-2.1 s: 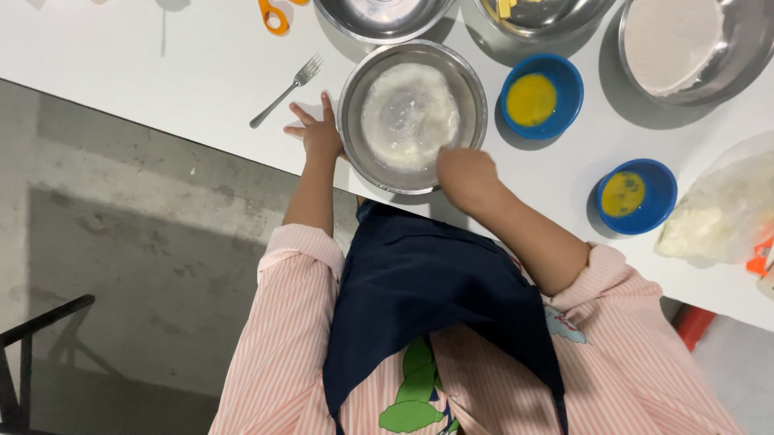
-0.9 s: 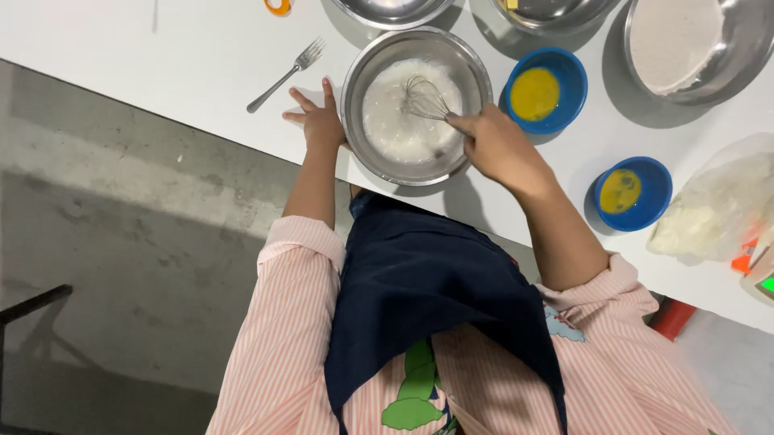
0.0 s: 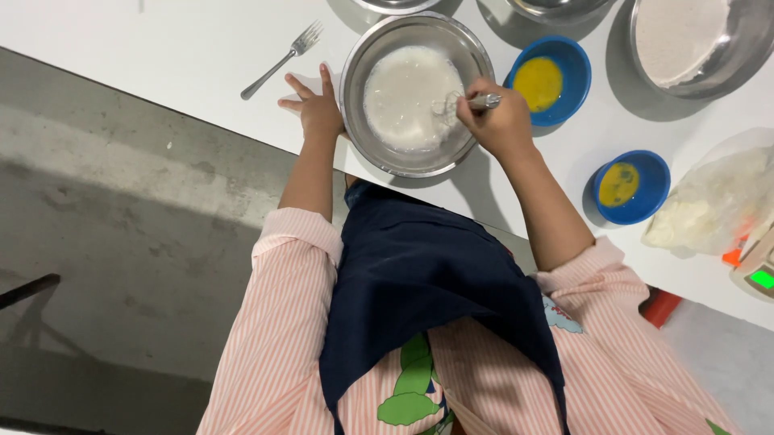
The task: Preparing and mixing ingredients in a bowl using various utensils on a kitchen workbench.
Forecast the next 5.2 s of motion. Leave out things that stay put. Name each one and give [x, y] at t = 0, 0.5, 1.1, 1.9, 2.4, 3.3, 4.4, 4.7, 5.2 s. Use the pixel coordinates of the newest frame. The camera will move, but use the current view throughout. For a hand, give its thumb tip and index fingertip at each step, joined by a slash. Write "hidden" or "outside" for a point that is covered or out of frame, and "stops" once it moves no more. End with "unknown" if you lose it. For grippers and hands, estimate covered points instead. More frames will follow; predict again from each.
metal whisk: [464, 105] [467, 109] [462, 104] [464, 107] [466, 81] [462, 86] [465, 114] [465, 116] [490, 109]
left hand: [346, 142]/[326, 82] [344, 134]/[324, 80] [344, 140]/[324, 80] [336, 130]/[322, 66] [319, 130]/[324, 73] [336, 136]/[324, 67] [337, 123]/[328, 90] [344, 120]/[330, 80] [351, 105]/[344, 81]
right hand: [455, 103]/[469, 100] [464, 96]/[479, 104] [458, 96]/[473, 106] [449, 100]/[453, 103] [460, 73]/[461, 74] [457, 80]/[460, 85] [464, 100]/[466, 103] [463, 105]/[463, 109] [485, 110]/[486, 111]

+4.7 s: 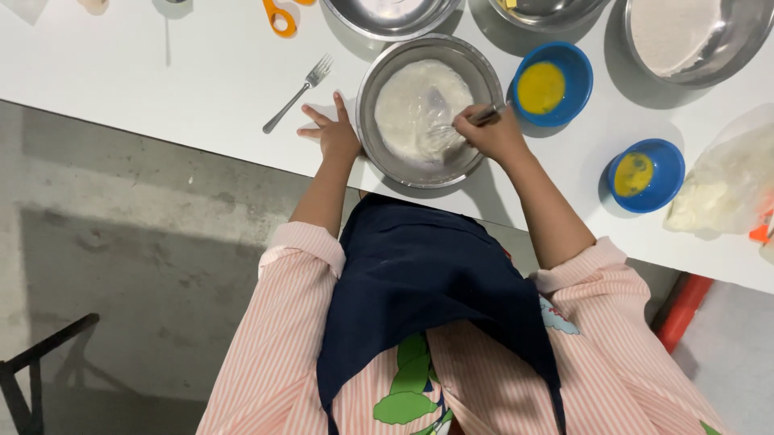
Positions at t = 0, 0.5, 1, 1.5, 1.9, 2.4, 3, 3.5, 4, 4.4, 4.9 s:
steel mixing bowl with milky mixture: [429, 111] [429, 111] [429, 111] [429, 111] [429, 111] [429, 111] [429, 111] [442, 159] [458, 167] stops
metal whisk: [462, 124] [487, 114] [491, 118] [473, 183] [492, 174] [511, 172] [467, 182] [455, 201] [460, 187] [466, 188] [493, 218]
empty steel bowl: [391, 11] [391, 11] outside outside outside outside hidden hidden hidden hidden hidden
metal fork: [299, 94] [299, 94] [299, 94] [299, 94] [299, 94] [299, 94] [299, 94] [299, 94] [299, 94] [298, 155] [258, 165]
left hand: [352, 142]/[336, 108] [358, 128]/[350, 107] [370, 21]/[380, 29] outside outside outside [381, 188]/[375, 177] [385, 204]/[376, 183] [350, 193]/[344, 168] [302, 184]/[287, 157] [319, 159]/[288, 131]
right hand: [459, 114]/[460, 118] [482, 115]/[483, 117] [486, 118]/[485, 116] [468, 185]/[468, 185] [486, 176]/[486, 172] [508, 180]/[509, 172] [460, 188]/[463, 182] [456, 199]/[459, 200] [457, 185]/[457, 187] [462, 182]/[462, 187] [490, 208]/[493, 210]

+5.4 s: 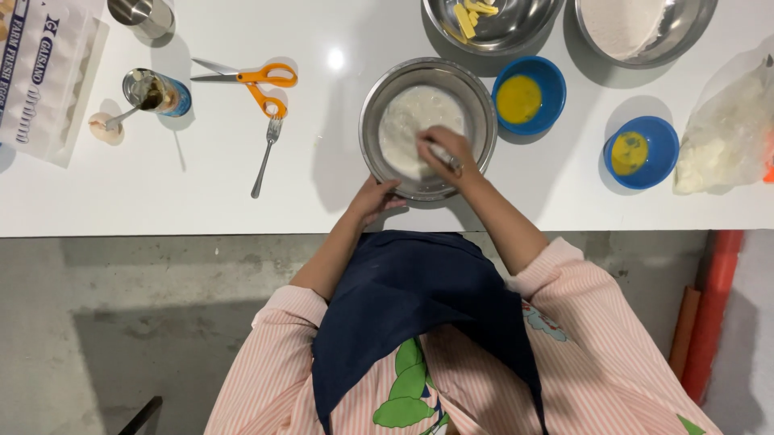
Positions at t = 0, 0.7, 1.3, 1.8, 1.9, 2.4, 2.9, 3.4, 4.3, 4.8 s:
steel mixing bowl with milky mixture: [428, 129] [424, 130] [426, 135] [414, 131] [407, 122] [394, 95] [384, 100] [370, 97] [353, 5] [353, 28]
metal whisk: [433, 147] [465, 153] [464, 162] [451, 147] [449, 152] [486, 138] [454, 153] [470, 167] [459, 155] [457, 170]
left hand: [398, 179]/[393, 168] [393, 181]/[391, 168] [395, 185]/[393, 170] [381, 183]/[376, 163] [377, 178]/[373, 160] [364, 163]/[359, 143] [359, 164]/[351, 144] [349, 156]/[337, 133] [342, 69]/[337, 59] [348, 139]/[340, 124]
right hand: [422, 145]/[422, 141] [450, 157]/[451, 157] [458, 157]/[460, 159] [443, 148]/[447, 146] [445, 152]/[447, 152] [476, 139]/[476, 130] [449, 156]/[451, 151] [459, 166]/[460, 160] [457, 187]/[450, 162] [489, 195]/[480, 167]

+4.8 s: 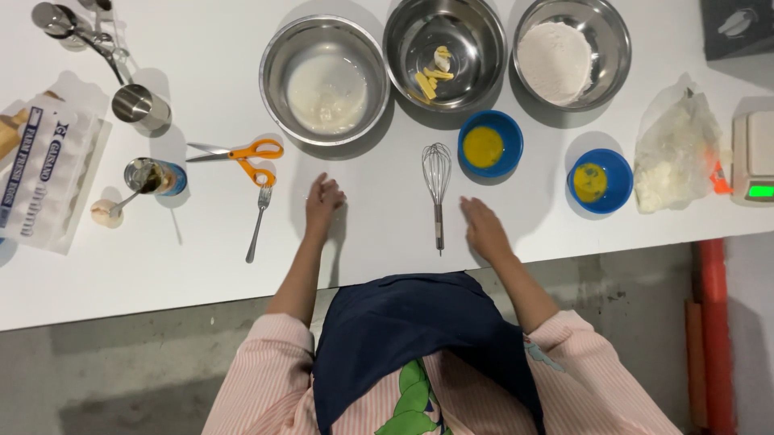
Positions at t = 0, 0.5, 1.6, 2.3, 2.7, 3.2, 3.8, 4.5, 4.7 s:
left hand: [335, 188]/[327, 175] [387, 257]/[375, 227] [390, 262]/[371, 227] [388, 262]/[366, 226] [382, 259]/[374, 238] [338, 310]/[330, 294] [332, 371]/[326, 361] [138, 305]/[135, 300] [140, 270]/[126, 261]
right hand: [474, 224]/[461, 199] [494, 243]/[508, 209] [496, 255]/[507, 206] [488, 259]/[502, 207] [494, 236]/[500, 219] [391, 274]/[391, 270] [311, 308]/[303, 304] [121, 193]/[118, 187] [91, 136]/[81, 122]

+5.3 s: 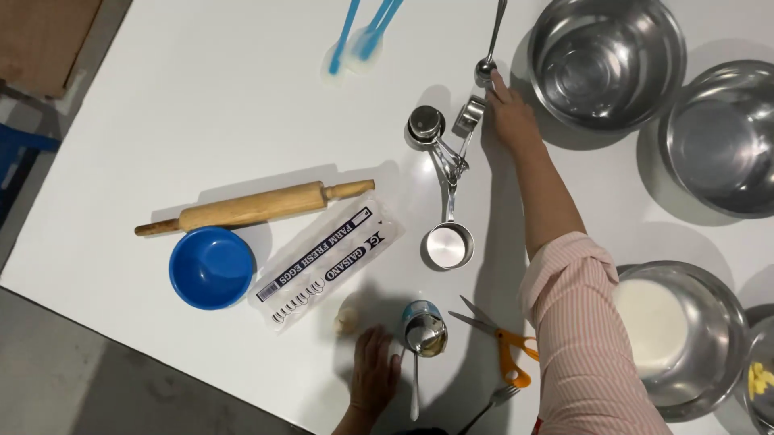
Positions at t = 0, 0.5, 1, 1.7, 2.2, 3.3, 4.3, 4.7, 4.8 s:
long metal spoon: [493, 42] [557, 179] outside outside outside hidden outside outside outside
left hand: [395, 357]/[388, 336] [398, 360]/[386, 341] outside outside outside outside outside outside outside
right hand: [500, 109]/[488, 88] [562, 204]/[558, 173] outside outside outside unknown

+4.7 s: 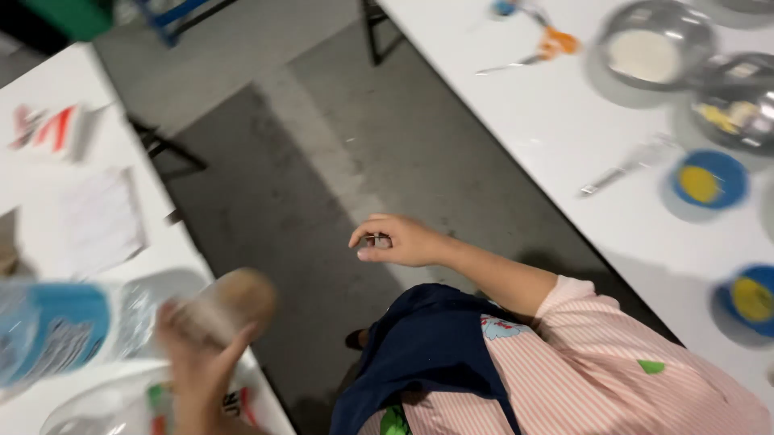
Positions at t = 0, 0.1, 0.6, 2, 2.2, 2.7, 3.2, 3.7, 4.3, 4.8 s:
steel mixing bowl with milky mixture: [656, 45] [656, 45] [656, 45] [656, 45] [656, 45] [545, 34] [598, 23] [711, 262] [733, 418] [737, 414]
long metal spoon: [375, 242] [404, 211] hidden [537, 120] [535, 114] [517, 111] [570, 125] [640, 351] outside outside
lidded plastic jar of tan powder: [224, 312] [311, 233] [444, 94] [457, 83] [456, 86] [457, 95] [451, 103] [510, 94] [550, 252] [582, 346]
left hand: [248, 326]/[174, 302] [322, 267]/[275, 214] [426, 126]/[464, 74] [449, 126]/[468, 76] [448, 130]/[468, 81] [451, 139]/[470, 90] [441, 139]/[458, 93] [479, 125]/[499, 60] [506, 268]/[569, 242] [533, 357]/[609, 353]
right hand: [360, 254]/[352, 241] [382, 243]/[373, 208] [431, 157]/[457, 118] [537, 80]/[526, 95] [545, 67]/[537, 79] [537, 81]/[533, 87] [591, 91]/[586, 100] [670, 321]/[657, 326] outside outside

